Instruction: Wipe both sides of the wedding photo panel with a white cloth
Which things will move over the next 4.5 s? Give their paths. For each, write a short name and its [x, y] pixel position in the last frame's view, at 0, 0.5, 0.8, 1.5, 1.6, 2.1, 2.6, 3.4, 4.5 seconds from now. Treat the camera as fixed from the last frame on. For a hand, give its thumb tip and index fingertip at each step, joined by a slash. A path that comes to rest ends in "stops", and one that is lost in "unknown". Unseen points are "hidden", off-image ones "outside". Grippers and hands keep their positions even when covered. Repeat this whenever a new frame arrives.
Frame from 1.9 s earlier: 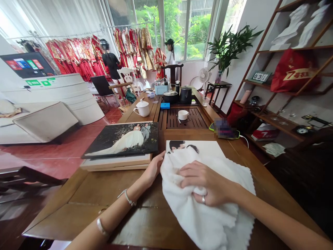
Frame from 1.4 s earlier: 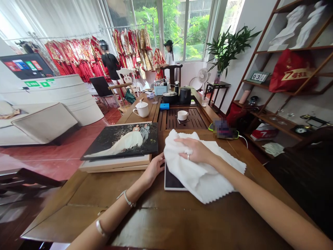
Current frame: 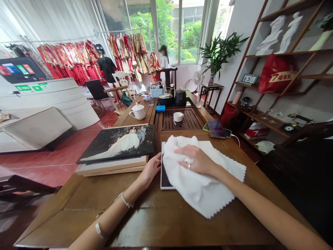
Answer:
white cloth with zigzag edge: [200, 173] [224, 172] [224, 173] [236, 192] [239, 187] [223, 176] [208, 166] [211, 164] [221, 168]
left hand: [161, 160]/[167, 152] [161, 161]/[167, 153] [162, 161]/[169, 153] [161, 160]/[167, 152] [162, 160]/[167, 152] [162, 161]/[168, 153] [162, 160]/[168, 152] [160, 156]/[166, 152] [160, 153]/[167, 152]
right hand: [180, 163]/[174, 155] [202, 152]/[199, 142] [199, 154]/[195, 145] [221, 181]/[213, 175] [217, 171]/[211, 165] [208, 164]/[206, 146] [192, 156]/[187, 147] [191, 155]/[187, 146] [199, 157]/[199, 155]

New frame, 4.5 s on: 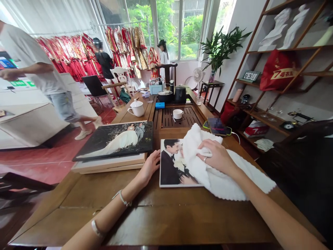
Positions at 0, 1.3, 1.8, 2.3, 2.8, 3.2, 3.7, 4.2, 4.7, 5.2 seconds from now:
white cloth with zigzag edge: [221, 165] [201, 158] [202, 184] [198, 161] [197, 172] [191, 163] [209, 167] [195, 177] [216, 166] [198, 175]
right hand: [198, 155]/[199, 152] [183, 151]/[182, 147] [193, 186]/[189, 181] [182, 156]/[180, 153] [194, 171]/[190, 168] [179, 162]/[177, 158] [201, 164]/[198, 161] [183, 178]/[180, 173] [198, 158]/[197, 155] [184, 175]/[174, 161]

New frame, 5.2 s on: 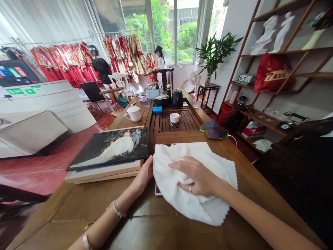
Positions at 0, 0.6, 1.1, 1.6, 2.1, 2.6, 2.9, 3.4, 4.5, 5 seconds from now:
white cloth with zigzag edge: [195, 181] [216, 173] [200, 183] [215, 171] [201, 183] [211, 171] [199, 179] [222, 174] [217, 173] [218, 174]
left hand: [154, 155]/[164, 155] [158, 159]/[163, 154] [158, 159]/[160, 153] [158, 160]/[159, 154] [157, 160]/[158, 154] [156, 160]/[156, 154] stops
right hand: [180, 182]/[170, 167] [191, 157]/[191, 149] [179, 178]/[173, 165] [191, 156]/[190, 148] [184, 184]/[176, 173] [188, 160]/[185, 152] [177, 175]/[171, 164] [197, 163]/[194, 153] [194, 159]/[192, 151] [194, 160]/[193, 151]

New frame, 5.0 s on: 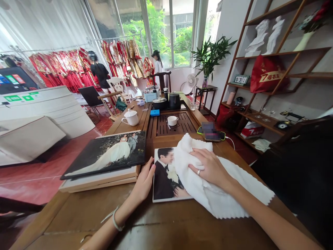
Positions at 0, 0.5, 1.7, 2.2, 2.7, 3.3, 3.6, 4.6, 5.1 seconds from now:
white cloth with zigzag edge: [215, 178] [215, 177] [215, 178] [183, 168] [198, 196] [212, 170] [223, 178] [207, 203] [212, 173]
right hand: [191, 164]/[189, 155] [191, 164]/[190, 155] [191, 163]/[189, 154] [162, 158]/[161, 145] [173, 188]/[166, 171] [192, 153]/[191, 143] [198, 161]/[195, 150] [185, 195]/[174, 178] [189, 157]/[186, 148]

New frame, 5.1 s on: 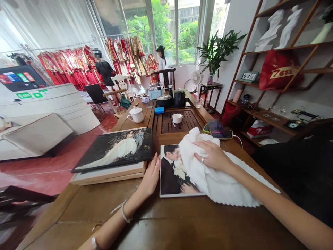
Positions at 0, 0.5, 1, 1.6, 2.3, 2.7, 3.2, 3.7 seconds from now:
white cloth with zigzag edge: [220, 171] [205, 183] [227, 179] [206, 171] [220, 183] [223, 177] [215, 187] [215, 186]
right hand: [196, 154]/[192, 145] [181, 177]/[175, 163] [199, 165]/[194, 154] [183, 162]/[179, 152] [195, 173]/[189, 160] [197, 163]/[193, 152] [192, 189]/[183, 168] [192, 189]/[186, 166]

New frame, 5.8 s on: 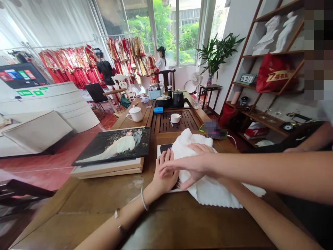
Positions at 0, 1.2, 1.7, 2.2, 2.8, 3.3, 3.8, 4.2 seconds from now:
white cloth with zigzag edge: hidden [205, 171] [205, 171] [205, 172] [209, 167] [199, 174] [221, 174] [198, 162]
left hand: [179, 168]/[176, 156] [175, 164]/[172, 150] [174, 164]/[172, 150] [170, 163]/[172, 150] [170, 160]/[169, 146] [167, 155]/[165, 146] stops

